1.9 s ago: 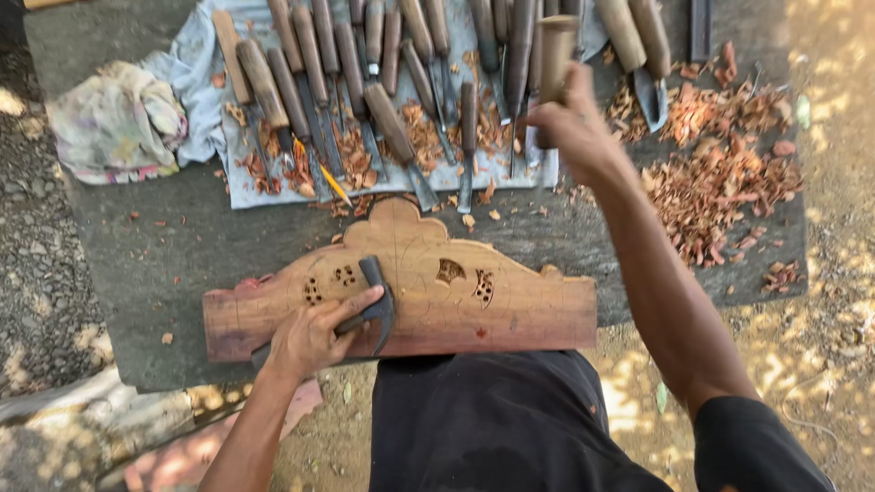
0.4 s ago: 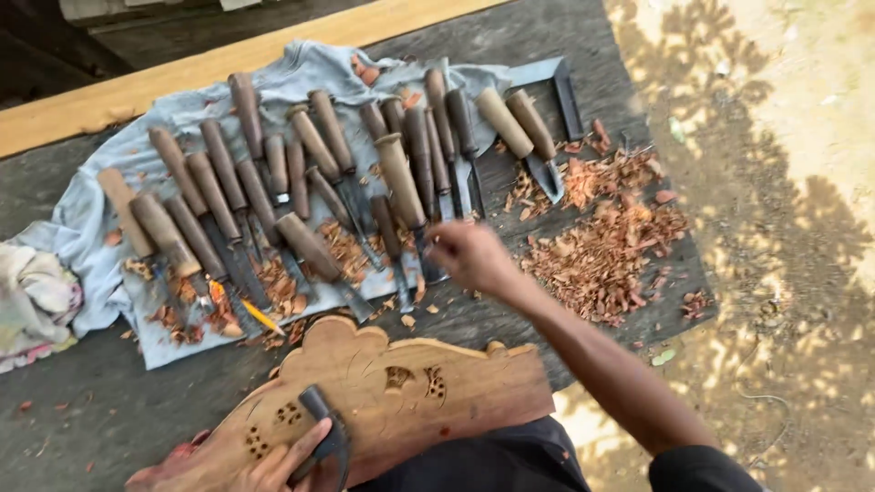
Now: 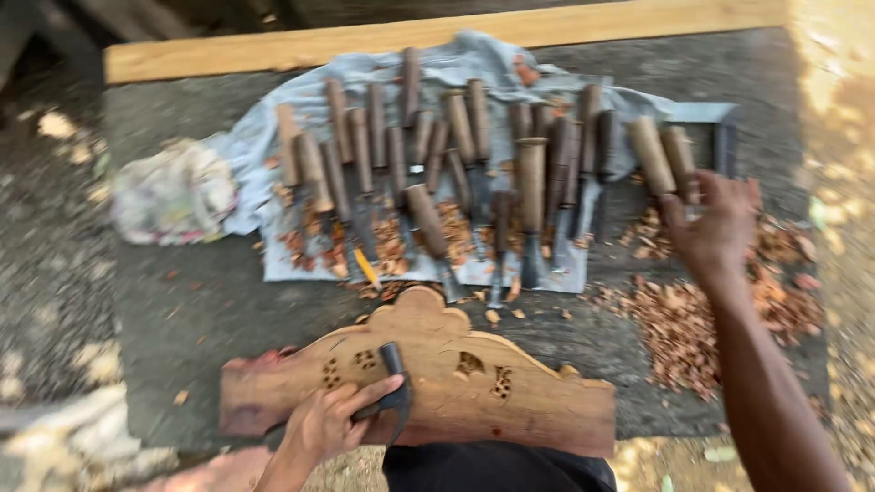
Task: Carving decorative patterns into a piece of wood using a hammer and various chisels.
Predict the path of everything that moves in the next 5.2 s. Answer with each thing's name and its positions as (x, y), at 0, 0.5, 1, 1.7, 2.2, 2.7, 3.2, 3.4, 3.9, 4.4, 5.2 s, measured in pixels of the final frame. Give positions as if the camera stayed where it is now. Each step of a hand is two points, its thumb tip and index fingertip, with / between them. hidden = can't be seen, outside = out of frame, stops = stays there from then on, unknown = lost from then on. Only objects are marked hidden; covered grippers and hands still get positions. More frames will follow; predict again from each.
claw hammer: (391, 396) (397, 399) (398, 400) (386, 400) (394, 402) (392, 396) (392, 392) (389, 388) (386, 377) (386, 375) (403, 378)
wide gouge with flared-top handle: (530, 194) (530, 194) (530, 194) (530, 194) (533, 193) (410, 178) stops
chisel with pale wooden handle: (652, 160) (641, 170) (625, 168) (625, 168) (625, 168) (625, 168) (625, 168) (625, 168) (625, 168) (625, 168) hidden
curved gouge with brown handle: (681, 164) (663, 181) (646, 193) stops
chisel with stout grey-brown handle: (428, 224) (428, 224) (428, 224) (440, 170) stops
wide flat chisel with dark pale-ended handle: (543, 122) (543, 122) (543, 122) (543, 122) (543, 122) (543, 122) (556, 121) (556, 132) (818, 161) (680, 178) (659, 297)
left hand: (363, 416)/(393, 371) (380, 417)/(405, 377) (378, 418)/(405, 380) (369, 421)/(397, 373) (373, 423)/(402, 373) (375, 420)/(401, 371) (376, 414)/(402, 365) (371, 410)/(398, 361) (369, 398)/(395, 351) (370, 396)/(395, 354) (390, 404)/(412, 356)
right hand: (667, 202)/(691, 182) (626, 202)/(676, 204) (503, 219)/(523, 195) (425, 175)/(466, 133) (526, 169)/(562, 116) (493, 134)/(512, 116) (563, 104)/(565, 108) (536, 109)/(571, 80) (819, 99)/(835, 133) (653, 190)/(673, 188) (616, 324)/(619, 305)

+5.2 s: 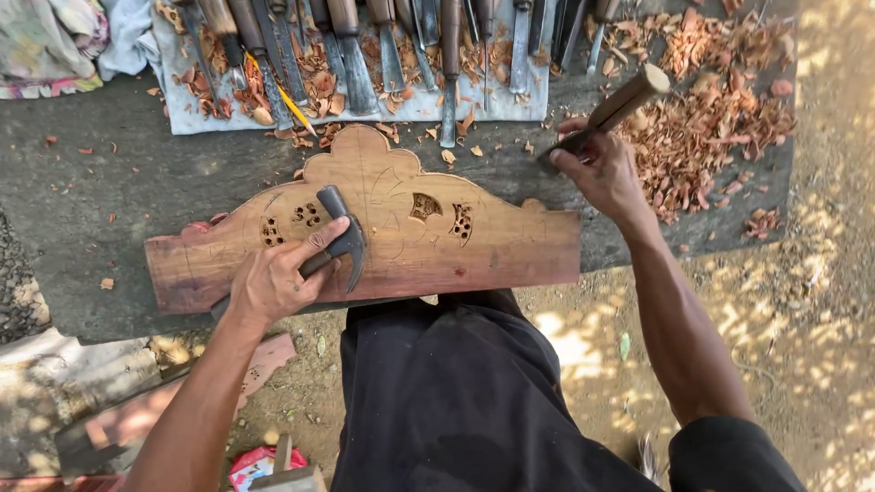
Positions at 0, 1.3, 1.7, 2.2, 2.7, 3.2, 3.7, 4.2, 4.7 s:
claw hammer: (338, 242) (323, 220) (324, 219) (453, 258) (466, 232) (475, 217) (485, 232) (460, 216) (282, 132)
wide flat chisel with dark pale-ended handle: (606, 116) (512, 225) (508, 220) hidden hidden hidden hidden hidden (426, 225)
left hand: (329, 269)/(342, 218) (304, 244)/(325, 197) (304, 242)/(325, 195) (428, 209)/(354, 208) (523, 230)/(525, 291) (500, 216)/(535, 214) (468, 203)/(533, 215) (376, 180)/(467, 189) (253, 164)/(260, 83)
right hand: (560, 153)/(564, 132) (483, 202)/(497, 200) (481, 198)/(493, 195) (482, 186)/(499, 179) (484, 180)/(508, 170) (468, 185)/(497, 170) (462, 186)/(496, 168) (464, 193)/(485, 175) (403, 231)/(418, 222)

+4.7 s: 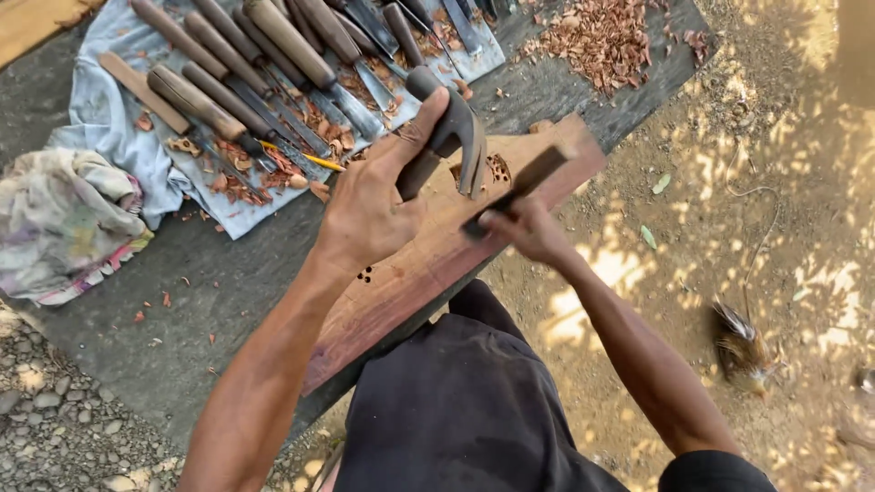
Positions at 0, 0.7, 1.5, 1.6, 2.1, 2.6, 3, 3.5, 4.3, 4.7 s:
claw hammer: (444, 133) (460, 119) (698, 111) (689, 119) (673, 110) (694, 141) (593, 53) (420, 154) (547, 127) (549, 131)
wide flat chisel with dark pale-ended handle: (524, 183) (557, 120) hidden hidden hidden hidden hidden hidden hidden hidden
left hand: (411, 188)/(438, 90) (418, 179)/(448, 74) (581, 122)/(663, 59) (588, 132)/(660, 66) (571, 141)/(641, 67) (598, 144)/(664, 86) (525, 89)/(563, 28) (609, 85)/(672, 10) (506, 139)/(543, 75) (510, 138)/(556, 81)
right hand: (490, 217)/(491, 208) (519, 144)/(523, 138) (495, 141)/(504, 126) (494, 143)/(503, 128) (496, 156)/(503, 142) (497, 148)/(506, 131) (511, 141)/(519, 126) (505, 144)/(510, 125) (500, 168)/(511, 155) (487, 150)/(500, 133)

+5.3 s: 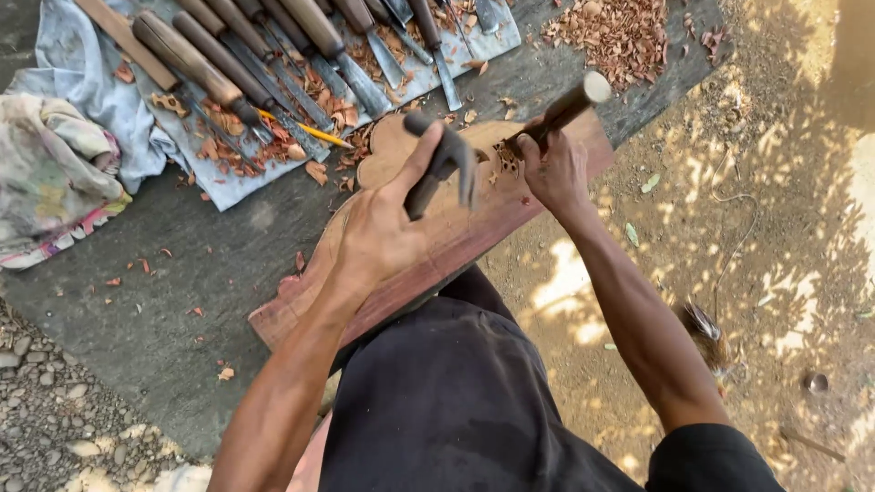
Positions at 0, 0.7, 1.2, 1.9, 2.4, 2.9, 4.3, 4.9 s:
claw hammer: (443, 161) (530, 180) (581, 121) (551, 135) (434, 220) (436, 244) (441, 242) (430, 228)
wide flat chisel with dark pale-ended handle: (558, 113) hidden hidden hidden (570, 114) (617, 85) (610, 197) (583, 200)
left hand: (414, 226)/(436, 128) (498, 180)/(560, 156) (541, 137)/(609, 83) (495, 166)/(559, 94) (431, 261)/(422, 197) (441, 274)/(422, 220) (448, 276)/(428, 222) (430, 270)/(417, 208)
right hand: (527, 140)/(528, 138) (531, 141)/(528, 135) (524, 140)/(519, 137) (534, 150)/(544, 116) (542, 103)/(543, 125) (605, 54)/(597, 89) (602, 229)/(556, 185) (581, 236)/(548, 204)

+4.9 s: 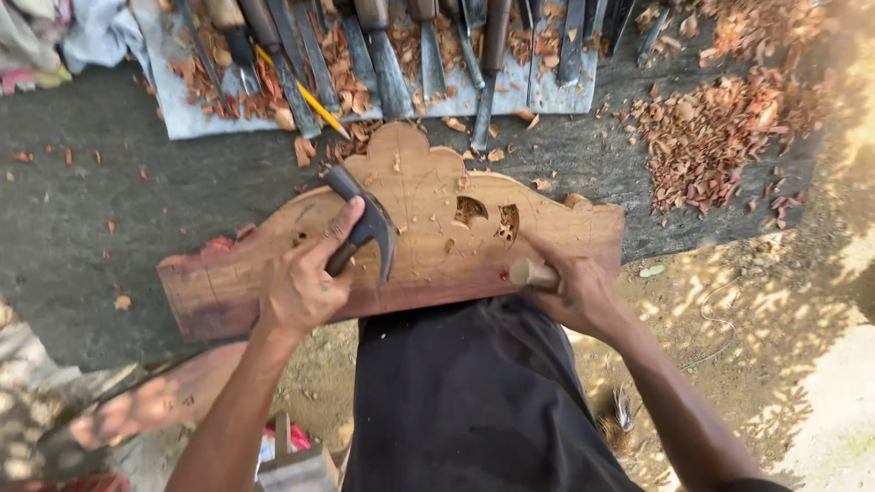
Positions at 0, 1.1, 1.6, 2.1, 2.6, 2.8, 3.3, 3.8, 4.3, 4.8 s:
claw hammer: (364, 224) (373, 224) (364, 218) (337, 180) (482, 191) (399, 233) (464, 174) (447, 203) (420, 160) (385, 218)
wide flat chisel with dark pale-ended handle: (541, 277) outside (640, 223) (614, 221) (592, 211) (585, 208) (573, 195) (561, 182) (571, 211) (560, 140)
left hand: (344, 264)/(355, 199) (350, 262)/(371, 201) (341, 253)/(360, 186) (325, 227)/(323, 136) (435, 201)/(453, 145) (533, 264)/(594, 265) (559, 215)/(588, 216) (539, 210)/(555, 209) (391, 188)/(413, 126) (364, 237)/(389, 190)
right hand: (516, 312)/(506, 261) (582, 17)/outside (581, 218)/(590, 211) (559, 198)/(568, 194) (558, 201)/(563, 211) (550, 203)/(563, 202) (540, 201)/(556, 194) (539, 192)/(557, 183) (530, 177)/(538, 163) (520, 104)/(523, 131)

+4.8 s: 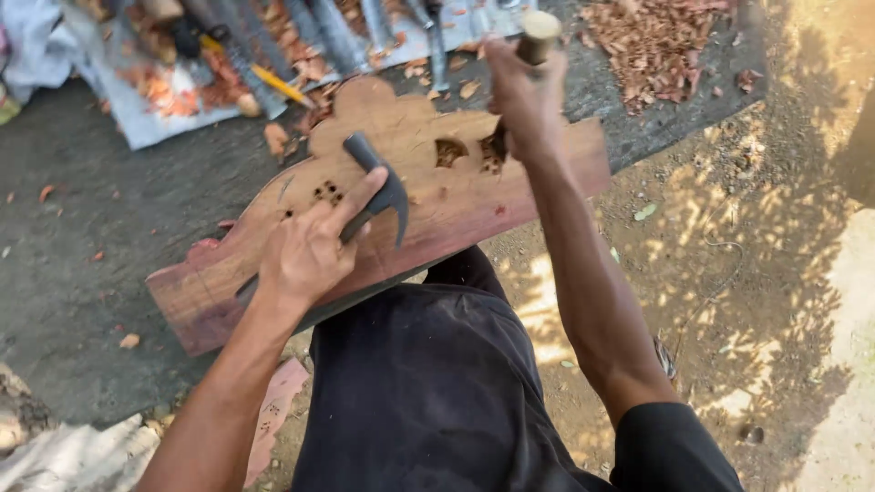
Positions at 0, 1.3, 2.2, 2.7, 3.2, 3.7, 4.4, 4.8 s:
claw hammer: (377, 194) (376, 187) (511, 140) (482, 151) (366, 149) (477, 114) (327, 190) (358, 227)
wide flat chisel with dark pale-ended handle: (525, 68) (591, 129) (412, 135) hidden hidden hidden (450, 147) (474, 101)
left hand: (361, 223)/(376, 161) (369, 227)/(374, 160) (463, 148)/(505, 89) (432, 113)/(467, 98) (452, 118)/(468, 110) (446, 110)/(450, 67) (311, 232)/(318, 159) (355, 260)/(358, 209)
right hand: (477, 43)/(487, 71) (538, 149)/(543, 136) (364, 122)/(389, 119) (486, 178)/(502, 173) (480, 177)/(498, 169) (475, 164)/(496, 153) (411, 142)/(434, 97) (444, 80)/(458, 110)

